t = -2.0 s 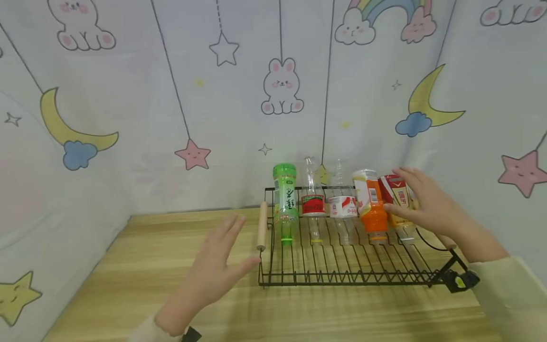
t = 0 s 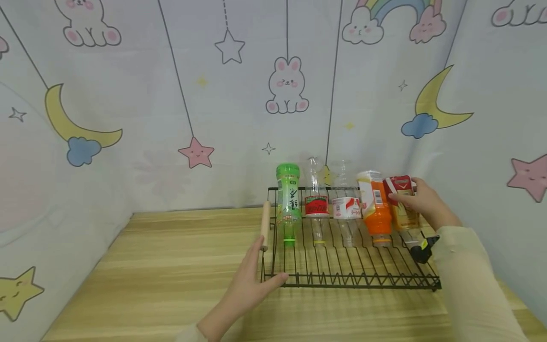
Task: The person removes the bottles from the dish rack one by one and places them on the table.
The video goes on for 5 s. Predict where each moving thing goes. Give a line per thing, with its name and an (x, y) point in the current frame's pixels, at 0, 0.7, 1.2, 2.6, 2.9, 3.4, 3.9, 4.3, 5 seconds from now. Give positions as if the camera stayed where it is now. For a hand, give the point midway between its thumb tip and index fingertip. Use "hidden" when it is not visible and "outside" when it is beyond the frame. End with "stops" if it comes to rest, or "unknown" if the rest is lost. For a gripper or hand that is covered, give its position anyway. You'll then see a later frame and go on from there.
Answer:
red and yellow labeled bottle: (404, 208) (404, 207) (407, 197) (388, 169) (375, 171) (352, 178) (339, 189) (335, 196) (317, 214)
left hand: (270, 250) (269, 250) (269, 251) (273, 230) (277, 229) (279, 225) (283, 220) (288, 220) (296, 225)
right hand: (393, 184) (392, 192) (397, 179) (366, 153) (351, 157) (325, 169) (312, 180) (303, 189) (284, 206)

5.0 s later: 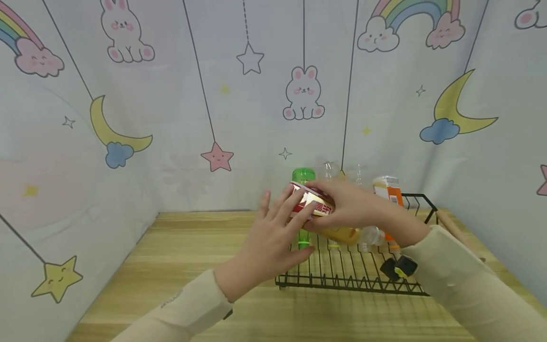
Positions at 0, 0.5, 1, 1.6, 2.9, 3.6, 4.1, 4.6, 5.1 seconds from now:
red and yellow labeled bottle: (329, 216) (322, 223) (319, 230) (314, 233) (281, 213) (232, 192) (200, 187) (176, 191) (155, 202)
left hand: (309, 225) (310, 230) (307, 230) (305, 231) (274, 213) (225, 194) (194, 193) (172, 195) (156, 201)
right hand: (297, 207) (292, 213) (290, 218) (287, 224) (319, 184) (355, 177) (373, 175) (385, 175) (391, 177)

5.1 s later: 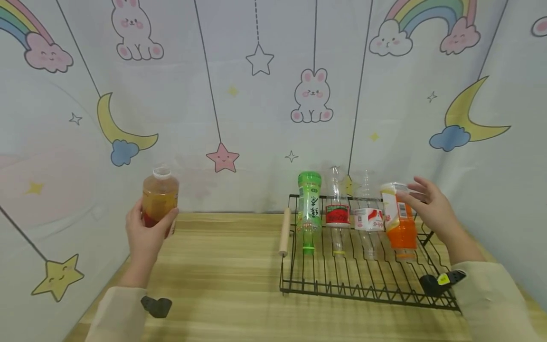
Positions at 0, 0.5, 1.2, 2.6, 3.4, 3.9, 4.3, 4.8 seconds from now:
red and yellow labeled bottle: (160, 201) (152, 213) (141, 228) (143, 239) stops
orange labeled bottle: (399, 221) (399, 221) (399, 221) (400, 219) (401, 219) (405, 216) (408, 203) (406, 193)
left hand: (161, 201) (151, 210) (139, 225) (139, 237) (139, 237) (127, 231) (121, 223) (118, 209)
right hand: (400, 184) (401, 190) (403, 194) (399, 210) (396, 212) (401, 208) (405, 196) (401, 184)

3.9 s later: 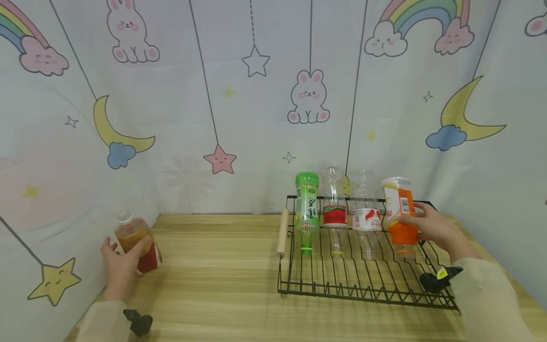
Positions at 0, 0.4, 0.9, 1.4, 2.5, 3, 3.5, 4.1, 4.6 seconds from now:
orange labeled bottle: (401, 216) (404, 203) (401, 193) (392, 190) (359, 198) (346, 209) (331, 222) (321, 233) (318, 243)
left hand: (125, 234) (118, 225) (115, 212) (144, 197) (216, 202) (243, 217) (264, 227) (286, 233) (299, 239)
right hand: (399, 207) (402, 195) (398, 184) (388, 180) (350, 191) (338, 201) (323, 216) (311, 226) (306, 234)

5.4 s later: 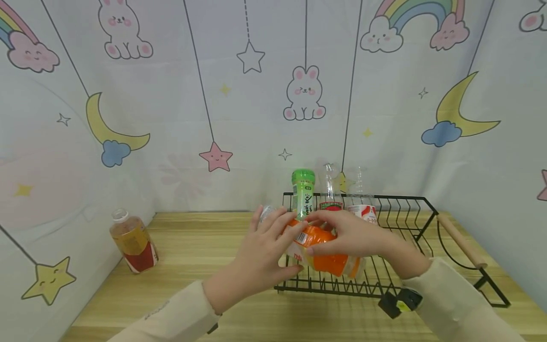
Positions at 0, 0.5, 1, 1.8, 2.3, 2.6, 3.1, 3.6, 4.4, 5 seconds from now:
orange labeled bottle: (311, 244) (310, 246) (309, 247) (304, 239) (287, 228) (275, 218) (249, 207) (228, 198) (212, 196) (204, 201)
left hand: (300, 244) (302, 246) (302, 247) (297, 238) (281, 227) (270, 220) (246, 211) (223, 204) (208, 203) (201, 205)
right hand: (299, 235) (299, 238) (297, 238) (301, 228) (313, 206) (326, 192) (345, 182) (354, 176) (366, 174) (369, 179)

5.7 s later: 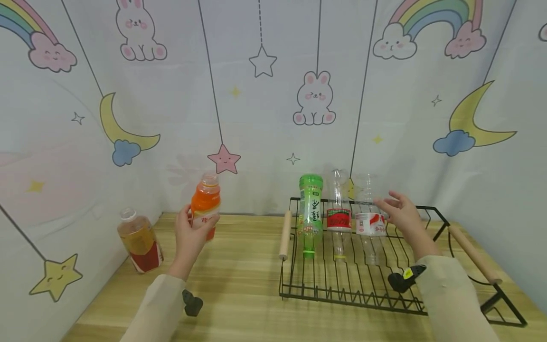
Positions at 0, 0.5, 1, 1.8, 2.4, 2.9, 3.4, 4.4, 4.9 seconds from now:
orange labeled bottle: (204, 208) (200, 211) (192, 219) (187, 223) stops
clear bottle with white label: (370, 220) (370, 220) (370, 220) (371, 221) (372, 221) (372, 220) (376, 212) (381, 204) (374, 203)
left hand: (201, 208) (197, 210) (188, 213) (183, 219) (183, 222) (183, 222) (181, 221) (183, 210) (201, 203)
right hand: (376, 193) (370, 200) (369, 205) (369, 210) (369, 211) (369, 210) (374, 202) (375, 191) (364, 190)

